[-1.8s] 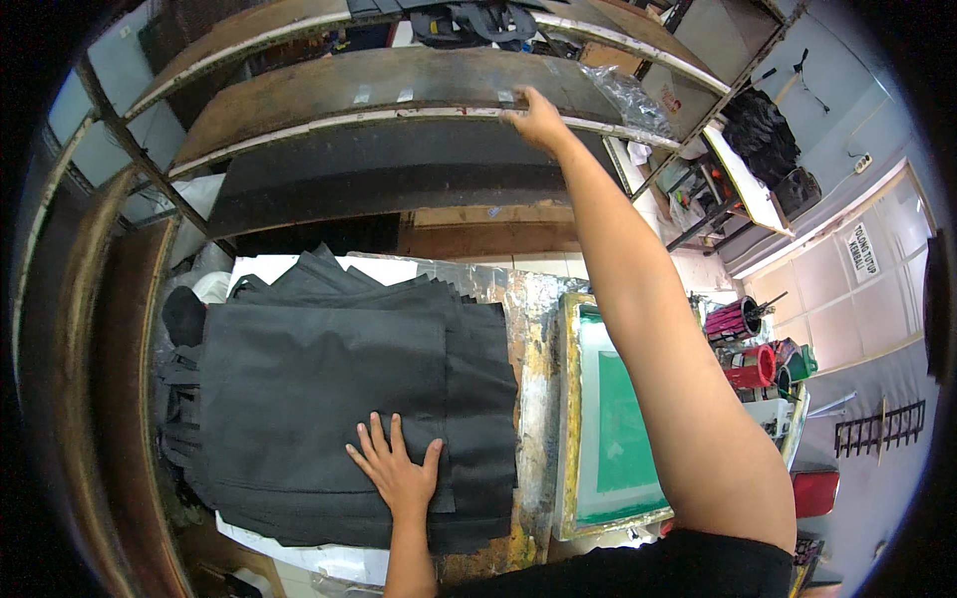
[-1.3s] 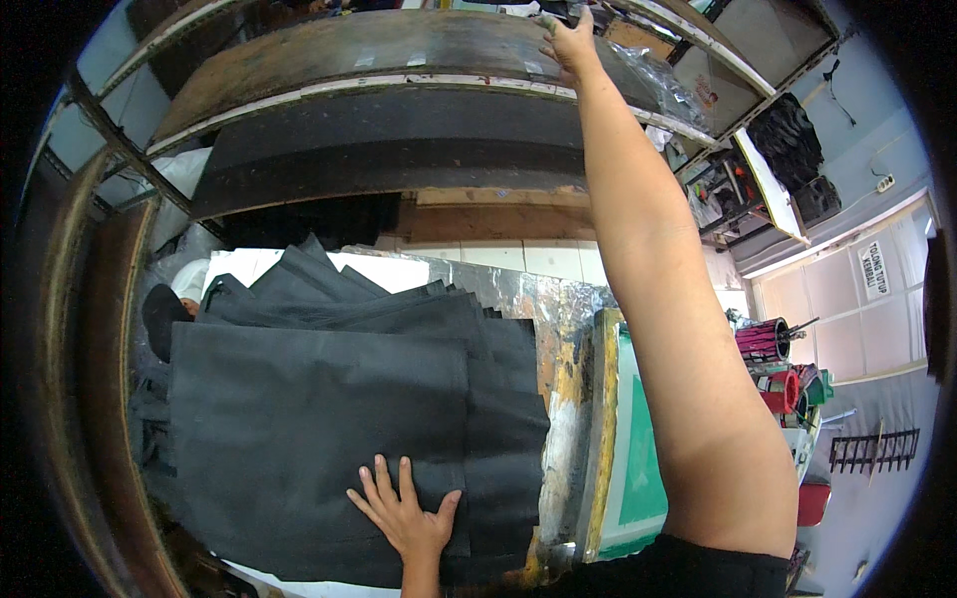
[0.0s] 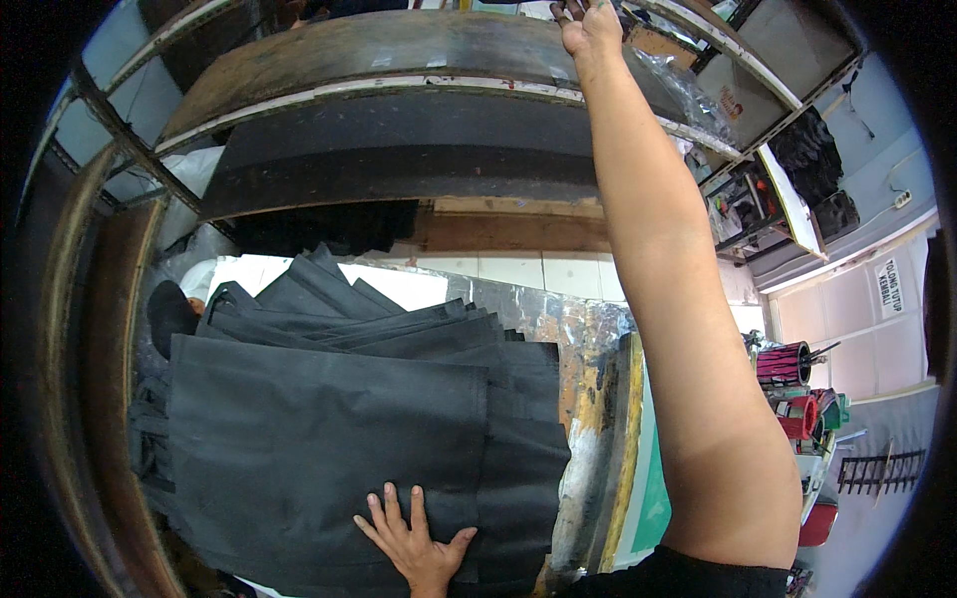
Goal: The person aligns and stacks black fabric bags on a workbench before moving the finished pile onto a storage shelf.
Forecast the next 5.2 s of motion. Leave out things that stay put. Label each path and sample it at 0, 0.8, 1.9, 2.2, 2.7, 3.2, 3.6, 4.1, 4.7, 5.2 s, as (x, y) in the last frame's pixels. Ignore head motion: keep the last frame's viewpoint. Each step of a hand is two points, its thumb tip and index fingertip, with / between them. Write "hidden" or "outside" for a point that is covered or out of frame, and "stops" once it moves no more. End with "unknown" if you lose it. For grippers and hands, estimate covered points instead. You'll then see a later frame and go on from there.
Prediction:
bunch of black fabric bags: hidden hidden outside outside outside outside hidden outside (345, 450) (341, 418)
left hand: (477, 525)/(414, 490) (481, 530)/(414, 492) (483, 523)/(415, 485) (479, 518)/(412, 484) (464, 504)/(405, 469) outside/(284, 574) outside outside (371, 536)/(374, 519) (357, 526)/(366, 505)

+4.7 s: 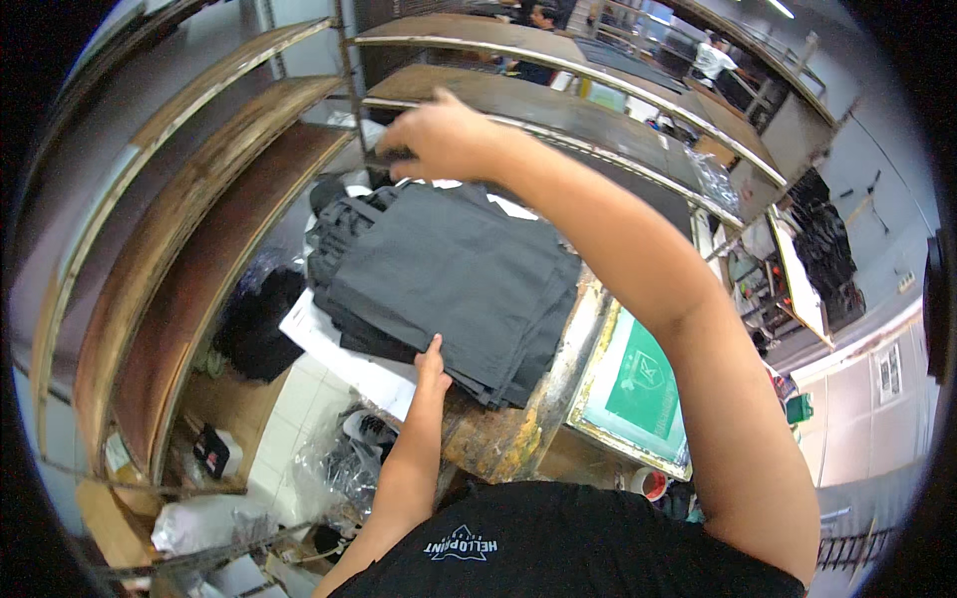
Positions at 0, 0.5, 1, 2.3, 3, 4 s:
narrow metal spatula: hidden (624, 495) (624, 495) (624, 495) (620, 488) (696, 497)
left hand: (436, 333)/(437, 336) (429, 327)/(434, 332) (454, 367)/(444, 395) (471, 422)/(460, 435) (473, 426)/(457, 436) (481, 421)/(451, 434)
right hand: (406, 176)/(390, 148) (604, 446)/(601, 426) (593, 503)/(595, 483) (587, 528)/(595, 526) (601, 512)/(617, 508) (664, 511)/(661, 512)

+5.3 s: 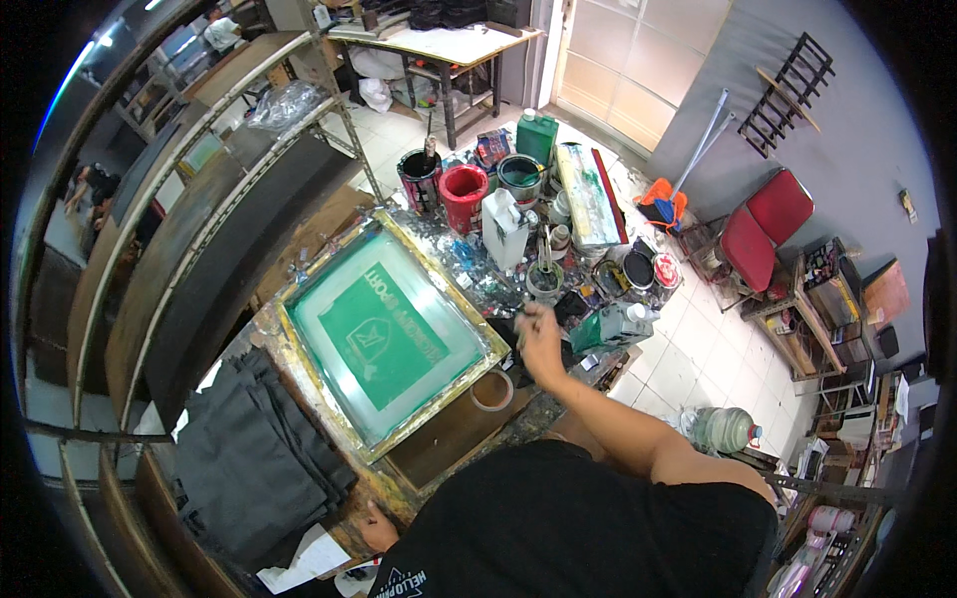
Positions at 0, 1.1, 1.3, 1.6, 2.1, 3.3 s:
left hand: (370, 501)/(379, 525) (372, 504)/(380, 525) (372, 504)/(382, 525) (372, 503)/(381, 523) (368, 502)/(374, 524) (376, 495)/(361, 512)
right hand: (520, 318)/(527, 308) (508, 435)/(523, 424) (496, 422)/(506, 407) (492, 422)/(498, 401) (502, 439)/(507, 420) (520, 427)/(538, 425)

